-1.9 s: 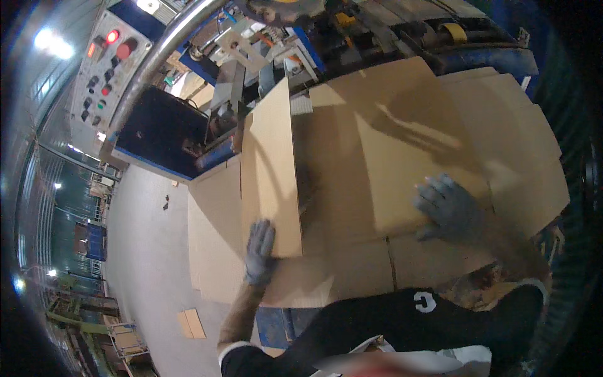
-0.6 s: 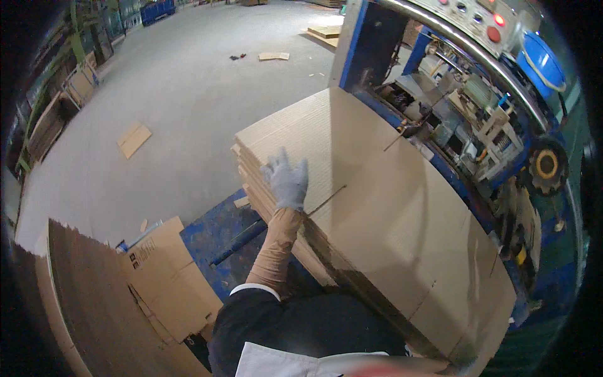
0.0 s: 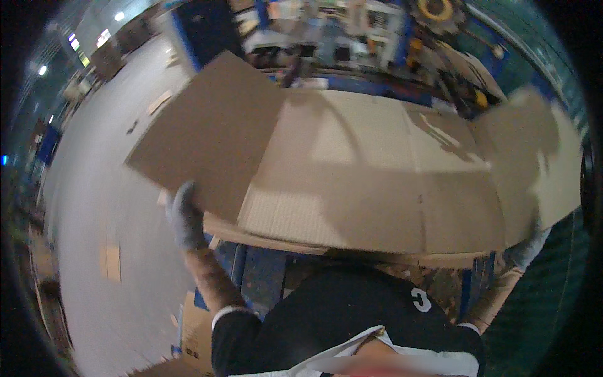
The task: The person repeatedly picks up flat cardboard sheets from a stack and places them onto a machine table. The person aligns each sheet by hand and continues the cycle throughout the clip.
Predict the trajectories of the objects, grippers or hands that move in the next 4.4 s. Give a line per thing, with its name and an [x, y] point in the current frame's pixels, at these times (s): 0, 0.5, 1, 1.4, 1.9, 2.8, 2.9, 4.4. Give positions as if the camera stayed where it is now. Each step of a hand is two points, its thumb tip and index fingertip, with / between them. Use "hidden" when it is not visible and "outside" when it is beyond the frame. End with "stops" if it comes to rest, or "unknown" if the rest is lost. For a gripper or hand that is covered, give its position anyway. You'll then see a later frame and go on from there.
slotted cardboard sheet: [363, 170] [376, 167] [375, 124] [377, 84] hidden hidden hidden hidden
slotted cardboard sheet: hidden [229, 149] [229, 149] [229, 149] [359, 160] [376, 171] [376, 170] hidden
slotted cardboard sheet: hidden hidden hidden hidden hidden [232, 145] [232, 145] [368, 163]
left hand: [186, 189]/[185, 181] [298, 215]/[319, 197] [320, 161]/[331, 137] [315, 121]/[301, 94] [194, 181]/[176, 194] [273, 225]/[276, 203] [278, 223]/[287, 206] [192, 185]/[173, 195]
right hand: [534, 217]/[540, 207] [445, 238]/[440, 227] [451, 192]/[458, 168] [450, 162]/[459, 147] [504, 221]/[504, 219] [435, 246]/[431, 235] [433, 245]/[429, 234] [495, 235]/[501, 224]

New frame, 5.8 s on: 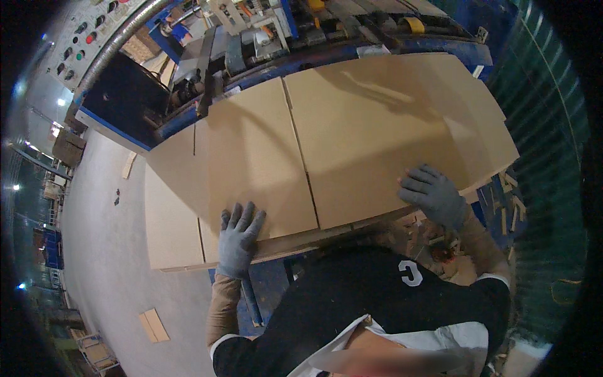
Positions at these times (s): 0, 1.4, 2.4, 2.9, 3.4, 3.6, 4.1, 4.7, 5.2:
slotted cardboard sheet: [325, 151] [309, 116] [302, 82] [302, 82] [302, 82] [302, 82] hidden hidden hidden
slotted cardboard sheet: [177, 203] [177, 203] [177, 203] [322, 164] [328, 194] [331, 187] [323, 170] [322, 139] [310, 78]
left hand: [253, 231]/[262, 210] [252, 194]/[235, 168] [173, 238]/[169, 249] [157, 256]/[160, 256] [155, 254]/[152, 246] [164, 250]/[160, 242] [206, 250]/[200, 238] [244, 218]/[246, 193] [238, 134]/[221, 117]
right hand: [415, 202]/[402, 193] [415, 175]/[412, 137] [490, 154]/[494, 146] [518, 121]/[514, 113] [548, 185]/[551, 175] [536, 182]/[542, 172] [449, 212]/[450, 195] [391, 194]/[387, 158] [361, 114]/[362, 92]

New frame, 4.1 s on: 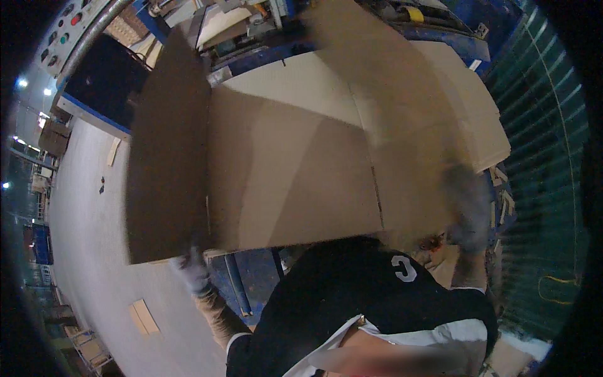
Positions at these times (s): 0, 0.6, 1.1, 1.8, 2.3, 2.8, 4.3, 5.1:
slotted cardboard sheet: [316, 156] [320, 117] [314, 56] hidden hidden hidden hidden hidden
slotted cardboard sheet: [466, 108] [466, 108] [466, 108] [466, 108] [334, 136] [316, 159] [287, 52] hidden
left hand: [193, 240]/[186, 227] [231, 205]/[234, 178] [226, 116]/[208, 98] [157, 225]/[147, 232] [114, 242]/[111, 232] [205, 251]/[192, 235] [219, 132]/[193, 123] [138, 221]/[129, 226]
right hand: [447, 205]/[449, 188] [386, 183]/[383, 146] [356, 99]/[358, 76] [450, 131]/[466, 130] [485, 136]/[494, 135] [421, 211]/[417, 197] [378, 85]/[380, 65] [489, 116]/[495, 109]

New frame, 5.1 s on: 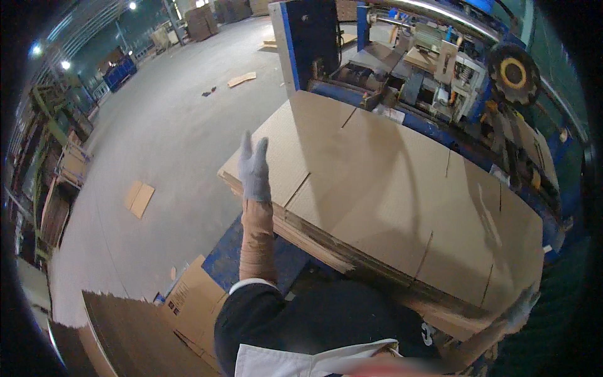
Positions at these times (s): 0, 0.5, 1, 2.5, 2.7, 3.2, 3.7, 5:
slotted cardboard sheet: [396, 198] [392, 199] [422, 189] [452, 158] [452, 137] hidden hidden hidden
slotted cardboard sheet: hidden hidden [417, 221] [417, 221] [417, 221] [403, 199] [458, 201] [464, 151]
left hand: [261, 143]/[243, 138] [270, 168]/[246, 174] [242, 165]/[226, 161] [386, 156]/[396, 135] [387, 144]/[385, 117] [258, 161]/[240, 164] [230, 159]/[237, 153] [380, 143]/[387, 121]
right hand: [527, 291]/[535, 289] [515, 305]/[521, 304] [557, 282]/[558, 277] [464, 214]/[476, 194] [473, 202]/[482, 186] [508, 304]/[515, 305] [542, 298]/[544, 291] [477, 210]/[486, 196]

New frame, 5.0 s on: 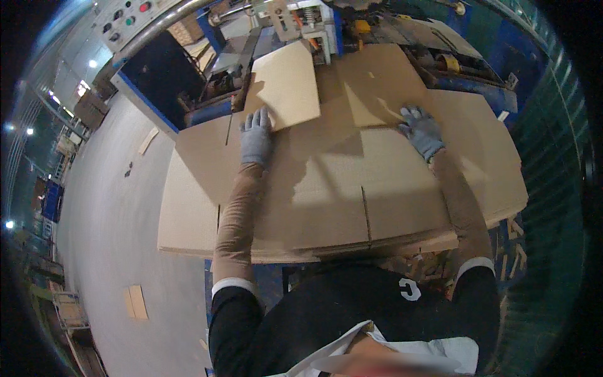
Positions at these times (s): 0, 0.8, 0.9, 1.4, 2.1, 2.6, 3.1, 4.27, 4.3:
slotted cardboard sheet: [339, 179] [318, 172] [314, 169] [335, 182] [345, 136] [332, 76] hidden hidden hidden
slotted cardboard sheet: hidden hidden hidden [487, 164] [487, 164] [487, 164] [315, 175] [352, 177] [351, 176]
left hand: [269, 132]/[262, 109] [177, 222]/[166, 231] [168, 230]/[163, 232] [220, 234]/[214, 221] [273, 193]/[283, 170] [262, 143]/[236, 124] [181, 217]/[172, 233] [277, 239]/[288, 217] [277, 237]/[289, 216]
right hand: [402, 130]/[404, 111] [512, 188]/[522, 182] [522, 180]/[528, 176] [462, 239]/[472, 226] [406, 193]/[409, 159] [405, 140]/[407, 119] [500, 193]/[506, 186] [408, 250]/[407, 225] [406, 249]/[405, 222]

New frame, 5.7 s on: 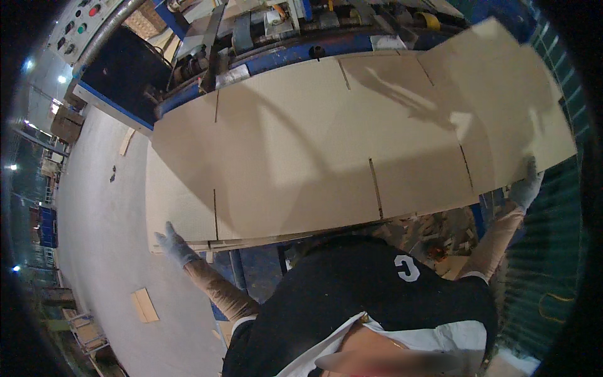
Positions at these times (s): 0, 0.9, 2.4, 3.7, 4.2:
slotted cardboard sheet: [330, 146] [328, 149] [307, 28] hidden hidden
slotted cardboard sheet: hidden [490, 112] [490, 112] [336, 151] [320, 103]
left hand: [165, 221]/[155, 231] [153, 232]/[152, 232] [212, 146]/[182, 139] [243, 228]/[243, 203] [247, 171]/[248, 146]
right hand: [532, 160]/[534, 152] [440, 208]/[427, 188] [410, 108]/[412, 87] [420, 222]/[413, 207] [387, 162]/[383, 126]

